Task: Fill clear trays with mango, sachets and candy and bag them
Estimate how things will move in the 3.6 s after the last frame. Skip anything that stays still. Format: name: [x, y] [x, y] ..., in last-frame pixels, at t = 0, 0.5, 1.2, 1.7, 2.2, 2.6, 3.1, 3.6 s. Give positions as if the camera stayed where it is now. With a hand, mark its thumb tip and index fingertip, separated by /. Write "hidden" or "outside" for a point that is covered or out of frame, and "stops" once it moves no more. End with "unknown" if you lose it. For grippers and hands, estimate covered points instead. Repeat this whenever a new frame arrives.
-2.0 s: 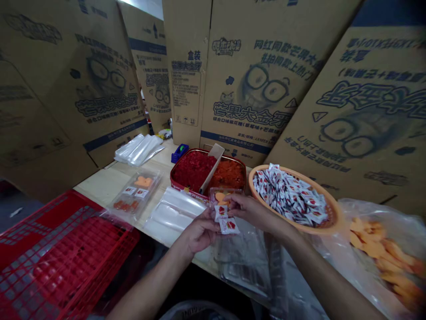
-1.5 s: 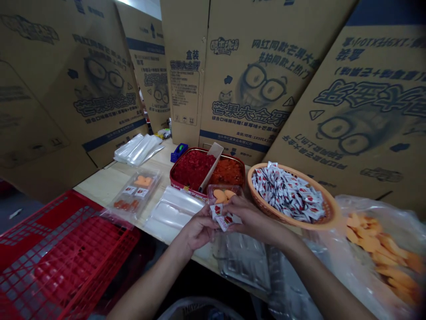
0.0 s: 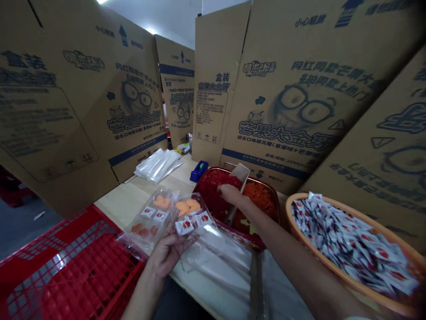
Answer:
clear compartment tray: [198, 229] [198, 213] [204, 216] [206, 219] [205, 218] [200, 219] stops
white and red sachet: [184, 226] [188, 209] [192, 211] stops
white and red sachet: [203, 219] [202, 203] [207, 206] stops
red gummy candies: hidden [216, 186] [206, 224] [209, 224] [207, 225] hidden hidden hidden
orange gummy candies: hidden hidden hidden [244, 210] [216, 217] [199, 231] stops
left hand: [184, 237]/[179, 210] [188, 219]/[184, 199] [193, 221]/[190, 203] stops
right hand: [222, 196]/[218, 194] [216, 188]/[215, 190] [241, 221]/[243, 213] [243, 210]/[243, 209] [223, 215]/[216, 214] [197, 227]/[192, 222] [198, 215]/[198, 213] [208, 225]/[206, 220]

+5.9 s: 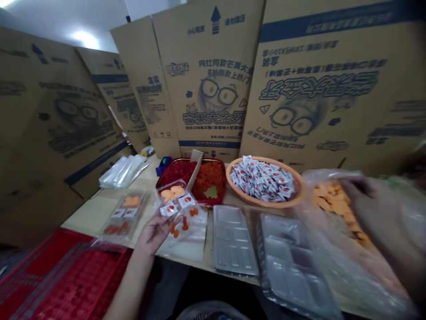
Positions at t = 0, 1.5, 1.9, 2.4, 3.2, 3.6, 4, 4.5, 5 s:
clear compartment tray: [179, 211] [174, 239] [177, 241] [191, 252] [212, 227] [222, 223] [231, 225] [233, 221] [242, 202]
white and red sachet: [170, 209] [161, 237] [167, 238] [181, 243] [203, 217] [213, 213] [223, 211] [225, 209] [236, 191]
white and red sachet: [186, 201] [179, 228] [185, 230] [198, 227] [221, 223] [231, 223] [243, 223] [244, 222] [253, 209]
red gummy candies: [185, 224] [176, 256] [180, 258] [192, 266] [208, 246] [215, 244] [226, 243] [226, 239] [230, 217]
orange gummy candies: [174, 230] [164, 265] [168, 267] [180, 274] [195, 241] [203, 236] [213, 232] [213, 229] [219, 207]
clear tray lid: [234, 239] [221, 239] [217, 239] [190, 244] [204, 226] [215, 221] [227, 224] [229, 220] [239, 200]
clear plastic bag: [190, 238] [190, 238] [190, 238] [190, 238] [190, 238] [177, 227] [177, 229] [183, 219] [188, 216]
left hand: [167, 218]/[167, 197] [156, 250]/[158, 224] [161, 250]/[163, 222] [173, 237]/[180, 224] [181, 216]/[182, 209] [179, 221]/[182, 221] [177, 220]/[176, 222] [179, 220]/[179, 200] [178, 204]/[178, 208]
right hand: [338, 181]/[325, 185] [222, 205]/[222, 206] [224, 197]/[226, 204] [174, 200]/[180, 201] [218, 211]/[215, 206] [228, 209]/[224, 205] [240, 209]/[235, 207] [242, 210]/[239, 205] [256, 197]/[254, 192]

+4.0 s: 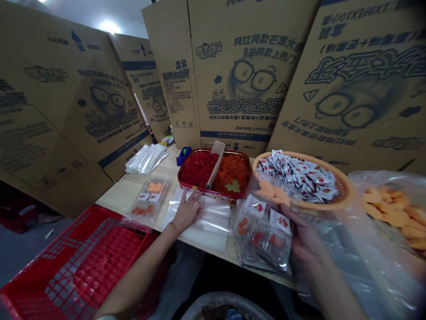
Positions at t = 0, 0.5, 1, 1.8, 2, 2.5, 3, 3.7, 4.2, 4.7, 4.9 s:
clear compartment tray: [266, 222] [269, 218] [283, 198] [265, 158] [252, 166] [239, 181] [224, 202] [194, 249] [141, 202] [147, 195] [151, 194]
white and red sachet: [256, 206] [258, 204] [272, 187] [257, 150] [243, 157] [227, 173] [213, 194] [189, 244] [157, 208] [143, 192] [147, 191]
white and red sachet: [281, 221] [283, 220] [294, 208] [269, 171] [259, 175] [248, 185] [236, 201] [217, 251] [171, 210] [152, 193] [155, 193]
red gummy candies: [258, 239] [259, 236] [263, 213] [246, 206] [241, 204] [229, 199] [219, 222] hidden hidden hidden hidden
orange gummy candies: [243, 226] [244, 224] [250, 201] [234, 197] [229, 196] [217, 193] hidden hidden hidden hidden hidden
clear tray lid: [266, 220] [270, 217] [283, 197] [267, 156] [253, 164] [240, 179] [224, 200] [192, 248] [140, 201] [147, 194] [151, 193]
clear plastic bag: [202, 218] [209, 210] [218, 207] [236, 200] [233, 195] [238, 206] [222, 219] [174, 266] [136, 207] [147, 198] [151, 198]
left hand: [202, 210]/[202, 212] [204, 210]/[204, 191] [205, 194]/[204, 198] [215, 201]/[205, 199] [212, 196]/[207, 199] [216, 201]/[214, 196] [208, 203]/[210, 201] [193, 212]/[196, 201] [139, 173]/[140, 174] [151, 175]/[148, 175] [149, 168]/[145, 168]
right hand: [277, 206]/[271, 203] [280, 207]/[277, 202] [299, 195]/[296, 189] [280, 159]/[285, 155] [268, 162]/[270, 156] [252, 170]/[251, 165] [240, 175]/[243, 162] [213, 200]/[216, 206] [254, 189]/[254, 181] [331, 208]/[328, 207] [326, 216]/[320, 215]

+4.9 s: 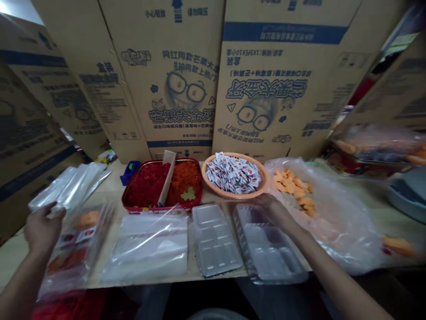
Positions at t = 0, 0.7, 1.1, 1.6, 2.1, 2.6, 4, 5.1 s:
clear compartment tray: [268, 242] [272, 242] [270, 245] [268, 242] [272, 244] [261, 238] [217, 232] [190, 231]
orange mango piece: hidden hidden hidden [296, 178] [249, 201] [240, 204] [198, 200] [179, 201]
orange mango piece: hidden hidden hidden hidden hidden hidden [209, 198] [187, 199]
left hand: [67, 204]/[61, 205] [278, 297]/[289, 265] [263, 235]/[248, 219] [253, 228]/[241, 211] [260, 230]/[248, 209] [249, 228]/[235, 208] [203, 226]/[195, 206] [185, 238]/[180, 210]
right hand: [256, 203]/[253, 202] [265, 204]/[259, 203] [284, 184]/[279, 183] [294, 178]/[294, 177] [263, 215]/[252, 211] [287, 184]/[284, 187] [221, 181]/[223, 181] [187, 205]/[193, 211]

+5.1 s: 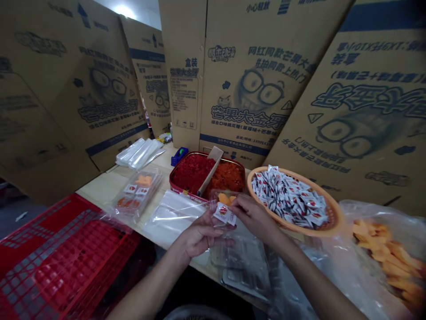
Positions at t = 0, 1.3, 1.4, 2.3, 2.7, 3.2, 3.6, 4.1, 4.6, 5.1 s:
clear compartment tray: [228, 231] [190, 206] [182, 200] [182, 188] [179, 187] [180, 189] [178, 188] [175, 187] [173, 186] [171, 186]
orange mango piece: [223, 198] [178, 186] [169, 183] [169, 171] [166, 171] [167, 172] [166, 172] [165, 174] [159, 173] [158, 173]
orange mango piece: [232, 200] [188, 185] [179, 181] [177, 170] [174, 169] [175, 170] [174, 171] [172, 172] [168, 171] [166, 172]
white and red sachet: [222, 212] [178, 201] [169, 197] [172, 183] [170, 182] [170, 184] [169, 184] [168, 183] [163, 184] [162, 184]
white and red sachet: [230, 218] [196, 197] [187, 192] [185, 178] [183, 177] [183, 178] [181, 178] [181, 178] [176, 178] [175, 178]
orange gummy candies: hidden hidden hidden [201, 181] [190, 184] [190, 187] [182, 191] [169, 198] stops
left hand: [221, 235]/[220, 207] [178, 211]/[174, 190] [170, 205]/[165, 187] [173, 188]/[170, 175] [172, 189]/[168, 175] [172, 189]/[169, 176] [171, 190]/[170, 176] [170, 188]/[170, 177] [165, 188]/[164, 177] [164, 187]/[162, 177]
right hand: [231, 205]/[234, 213] [229, 188]/[226, 191] [224, 187]/[222, 187] [202, 180]/[200, 179] [192, 182]/[190, 182] [192, 182]/[191, 183] [180, 182]/[181, 185] [169, 196]/[163, 191] [219, 195]/[213, 196] [220, 193]/[219, 194]

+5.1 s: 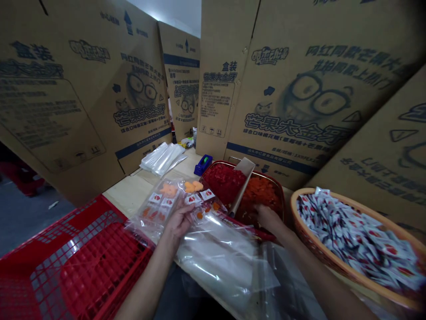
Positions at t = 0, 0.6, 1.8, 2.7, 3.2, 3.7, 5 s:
clear compartment tray: [203, 203] [201, 200] [204, 209] [225, 238] [239, 246] [270, 257] outside
orange mango piece: [189, 187] [188, 186] [190, 193] [210, 211] [224, 215] [255, 223] [319, 254]
orange mango piece: [198, 186] [196, 185] [200, 191] [222, 211] [237, 217] [270, 227] [342, 263]
white and red sachet: [193, 200] [191, 198] [193, 207] [211, 230] [225, 236] [257, 246] [313, 281]
white and red sachet: [207, 194] [205, 193] [210, 202] [234, 228] [250, 236] [286, 251] [356, 296]
orange gummy candies: [200, 215] [197, 212] [198, 224] [215, 256] [230, 263] [266, 278] [317, 319]
red gummy candies: hidden [216, 187] [207, 220] [228, 254] [244, 261] [280, 279] outside
clear plastic bag: [225, 258] [225, 258] [225, 258] [225, 258] [225, 258] [292, 319] hidden
left hand: [196, 205]/[192, 190] [193, 204]/[188, 189] [194, 214]/[190, 196] [212, 244]/[207, 215] [229, 251]/[221, 218] [264, 263]/[253, 227] [326, 306]/[307, 257]
right hand: [254, 215]/[252, 216] [216, 189]/[212, 191] [242, 202]/[237, 201] [283, 240]/[285, 241] [282, 259]/[273, 254] [283, 274]/[277, 275] unknown

